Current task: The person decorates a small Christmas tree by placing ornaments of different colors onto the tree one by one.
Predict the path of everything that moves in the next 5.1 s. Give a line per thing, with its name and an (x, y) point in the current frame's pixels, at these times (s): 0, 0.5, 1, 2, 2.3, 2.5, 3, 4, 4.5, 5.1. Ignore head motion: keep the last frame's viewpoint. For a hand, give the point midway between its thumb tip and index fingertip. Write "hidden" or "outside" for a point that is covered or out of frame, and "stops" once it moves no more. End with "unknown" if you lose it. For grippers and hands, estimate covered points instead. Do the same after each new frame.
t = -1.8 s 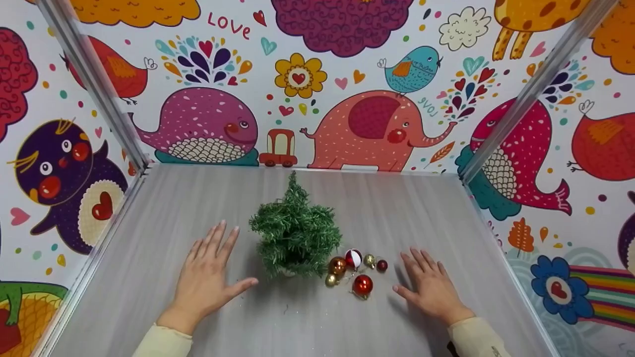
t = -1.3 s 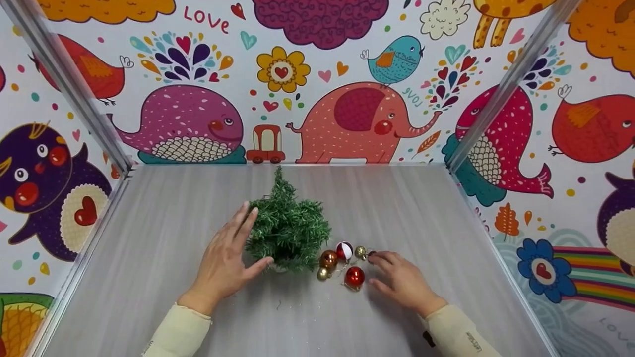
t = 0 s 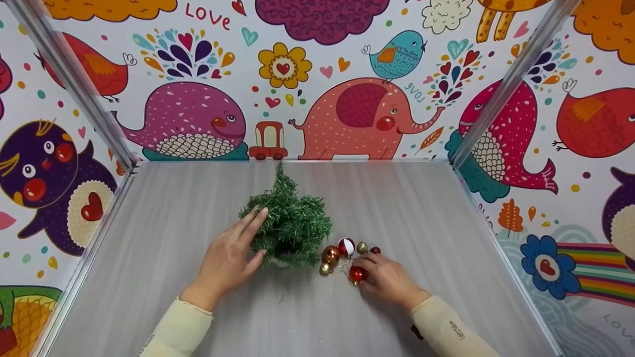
large shiny red ball ornament: (358, 274) (358, 262) (345, 258) (332, 253) (329, 253) (328, 254) (326, 255) (315, 270) (316, 259) (318, 265)
left hand: (266, 235) (266, 235) (267, 235) (269, 234) (281, 245) (287, 253) (303, 261) (312, 257) (306, 251) (304, 257)
right hand: (356, 278) (358, 267) (346, 263) (333, 259) (330, 260) (329, 259) (329, 261) (317, 263) (322, 250) (320, 252)

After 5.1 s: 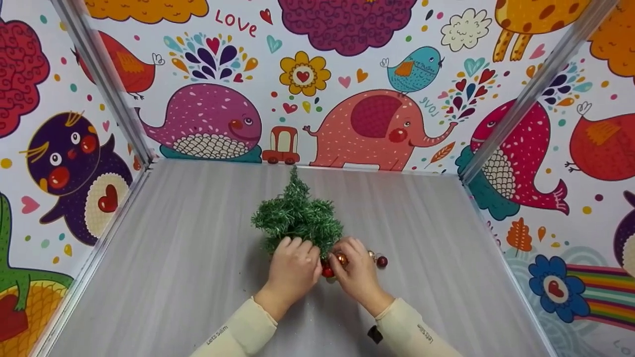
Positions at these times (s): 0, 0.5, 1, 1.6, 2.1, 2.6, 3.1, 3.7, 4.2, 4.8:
left hand: (315, 260) (312, 260) (314, 250) (316, 251) (318, 253) (318, 254) (321, 240) (313, 241) (311, 246) (310, 247)
right hand: (330, 256) (329, 260) (330, 252) (330, 253) (330, 255) (331, 256) (330, 256) (340, 257) (358, 257) (379, 262)

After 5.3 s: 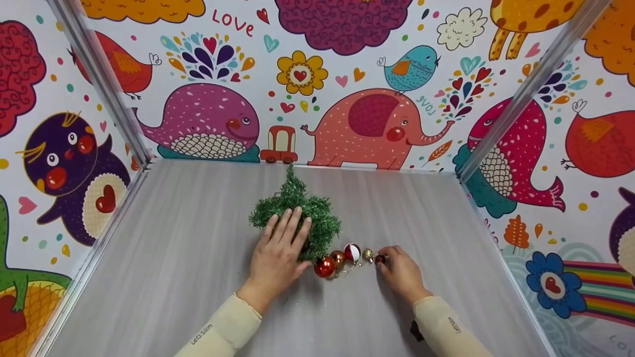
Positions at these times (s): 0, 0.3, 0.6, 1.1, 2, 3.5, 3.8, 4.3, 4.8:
large shiny red ball ornament: (324, 267) (324, 267) (318, 270) (313, 274) (301, 278) (277, 286) stops
small dark red ball ornament: (380, 260) (380, 259) (380, 259) (380, 259) (380, 259) (380, 260) (381, 259) (381, 248) (356, 253)
right hand: (379, 263) (379, 263) (379, 263) (379, 263) (379, 263) (379, 263) (380, 263) (380, 254) (356, 258)

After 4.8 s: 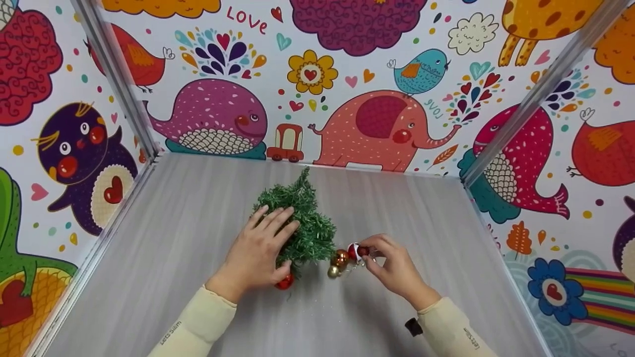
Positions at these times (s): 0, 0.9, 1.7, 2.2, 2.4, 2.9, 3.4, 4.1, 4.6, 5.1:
small dark red ball ornament: (363, 251) (339, 265) (324, 276) (321, 276) (320, 274) (316, 269) (320, 261) (316, 266) stops
left hand: (294, 245) (318, 252) (309, 263) (311, 263) (311, 265) (304, 261) (306, 255) (306, 257) (306, 255) (314, 253)
right hand: (361, 257) (339, 273) (325, 281) (317, 271) (317, 271) (321, 263) (323, 253) (323, 258) stops

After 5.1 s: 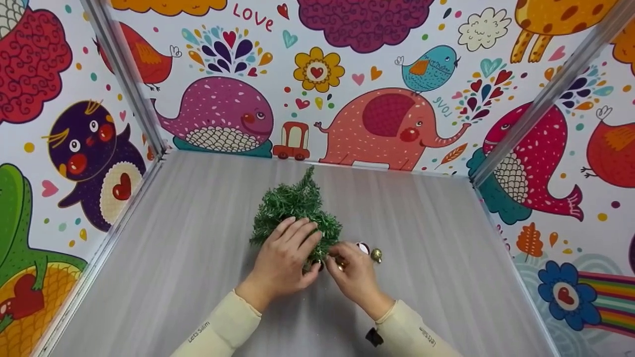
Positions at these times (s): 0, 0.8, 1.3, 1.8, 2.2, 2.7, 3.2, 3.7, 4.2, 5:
small dark red ball ornament: (319, 266) (318, 266) (318, 266) (316, 268) (313, 269) (310, 270) (304, 273) (298, 276) (293, 276) hidden
left hand: (318, 252) (319, 252) (319, 252) (313, 250) (310, 247) (308, 243) (302, 246) (299, 246) (294, 246) (289, 245)
right hand: (327, 259) (377, 260) stops

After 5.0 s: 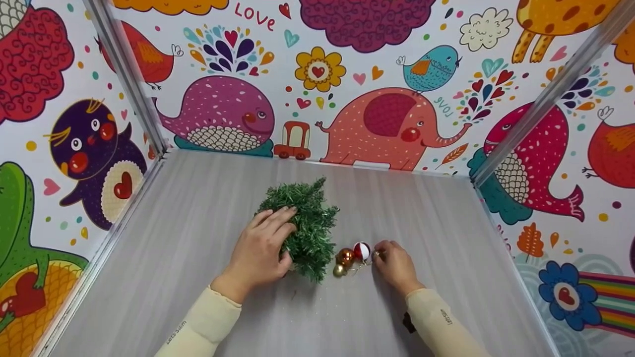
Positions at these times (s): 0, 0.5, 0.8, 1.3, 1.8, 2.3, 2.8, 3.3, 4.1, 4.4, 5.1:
small gold ball ornament: (380, 254) (380, 253) (381, 254) (385, 248) (372, 242) (348, 243) (331, 250) (330, 253) (325, 270) (322, 272) (316, 275)
left hand: (290, 244) (287, 243) (288, 243) (290, 243) (293, 241) (300, 245) (316, 265) (310, 258) (307, 263) stops
right hand: (376, 258) (375, 257) (376, 258) (383, 251) (371, 245) (348, 247) (331, 255) (330, 257) (322, 270) (314, 271) (323, 269)

